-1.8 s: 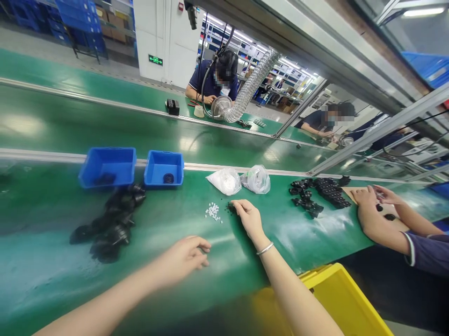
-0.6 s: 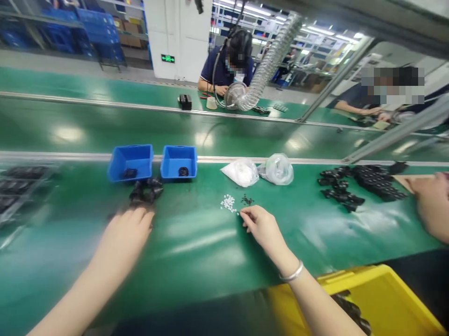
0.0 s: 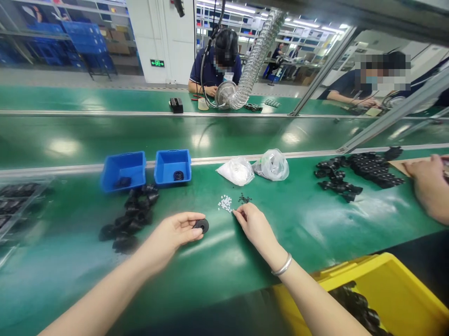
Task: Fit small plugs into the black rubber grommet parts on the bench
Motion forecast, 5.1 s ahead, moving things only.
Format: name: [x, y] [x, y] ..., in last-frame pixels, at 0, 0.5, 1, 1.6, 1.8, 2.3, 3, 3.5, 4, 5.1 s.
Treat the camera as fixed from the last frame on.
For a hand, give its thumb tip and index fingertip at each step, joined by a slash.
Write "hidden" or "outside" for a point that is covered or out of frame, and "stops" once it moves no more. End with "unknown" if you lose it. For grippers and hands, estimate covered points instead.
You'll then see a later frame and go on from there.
small white plug: [232, 211] [232, 213] [231, 215] [233, 218] [230, 217] [204, 234] [205, 234] hidden hidden hidden
left hand: [203, 231]/[204, 217] [204, 241]/[205, 225] [200, 235]/[204, 227] [201, 218]/[209, 223] [211, 232]/[213, 225] [207, 244]/[210, 228] [210, 241]/[213, 230] [210, 241]/[212, 231] [208, 238]/[210, 227] [205, 238]/[208, 225]
right hand: [235, 211]/[238, 217] [235, 212]/[238, 218] [234, 214]/[236, 219] [236, 217]/[236, 222] [234, 217]/[234, 222] [210, 240]/[205, 238] [226, 203]/[224, 203] [234, 186]/[235, 189] [209, 237]/[203, 234] [213, 247]/[200, 229]

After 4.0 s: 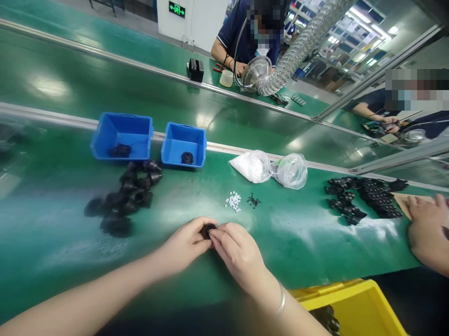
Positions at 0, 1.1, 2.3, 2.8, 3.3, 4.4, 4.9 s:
black rubber grommet: [208, 231] [206, 229] [202, 240] [307, 216] hidden hidden hidden
black rubber grommet: [116, 226] [116, 226] [116, 226] hidden hidden [202, 231] [206, 229]
left hand: [216, 241]/[217, 227] [211, 240]/[216, 224] [206, 243]/[219, 225] unknown
right hand: [216, 239]/[209, 234] [216, 248]/[207, 228] [208, 254]/[202, 235] [305, 218]/[309, 213] [252, 214]/[250, 217] [245, 212]/[243, 217] [238, 214]/[234, 219]

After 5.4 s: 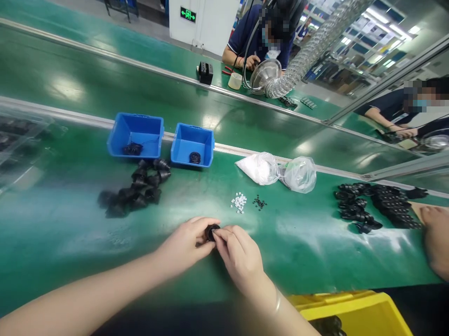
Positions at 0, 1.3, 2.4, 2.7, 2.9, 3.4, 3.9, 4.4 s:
small black plug: hidden hidden hidden [255, 209] [243, 216] [211, 234] hidden hidden
right hand: [220, 239]/[214, 234] [217, 246]/[210, 237] [263, 210]/[261, 210] [258, 210]/[258, 214] [247, 218]/[247, 221] [218, 236]/[212, 235] [219, 247]/[209, 232] [219, 248]/[209, 231]

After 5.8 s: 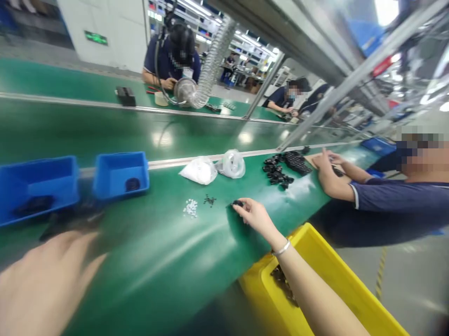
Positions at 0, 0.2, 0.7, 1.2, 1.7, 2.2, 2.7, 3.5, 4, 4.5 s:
black rubber grommet: hidden hidden [163, 262] [164, 250] [160, 252] [162, 246] [160, 249] [167, 252] stops
small white plug: hidden hidden hidden [194, 216] [195, 216] [188, 218] [170, 244] [169, 248] [168, 251] hidden
right hand: [236, 206]/[238, 201] [259, 194]/[265, 189] [201, 218]/[200, 220] [197, 217]/[195, 218] [198, 217]/[197, 218] [190, 217]/[191, 221] [178, 243]/[174, 247] [168, 263]/[161, 260] [211, 210]/[213, 209] [180, 241]/[177, 244]

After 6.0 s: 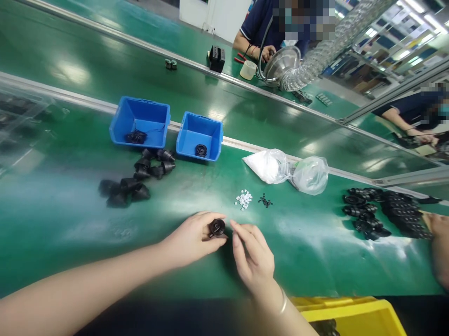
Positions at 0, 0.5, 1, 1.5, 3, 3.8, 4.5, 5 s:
black rubber grommet: [217, 228] [212, 233] [333, 225] hidden hidden hidden hidden hidden
black rubber grommet: hidden hidden hidden [149, 204] [216, 234] [214, 232] [219, 228] [221, 233]
small white plug: hidden hidden hidden hidden [246, 216] [218, 232] stops
right hand: [236, 239]/[230, 222] [220, 247]/[216, 226] [327, 225]/[332, 223] [265, 221]/[262, 220] [253, 220]/[247, 224] [226, 235]/[219, 237] [225, 232]/[221, 238] [274, 214]/[271, 212]

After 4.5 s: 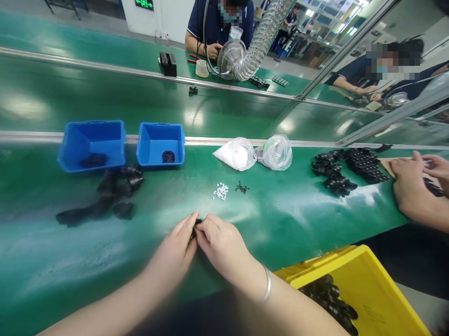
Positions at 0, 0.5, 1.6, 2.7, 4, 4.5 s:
right hand: [201, 229]/[199, 236] [249, 198]/[247, 197] [203, 228]/[198, 230] [204, 240]/[191, 227] stops

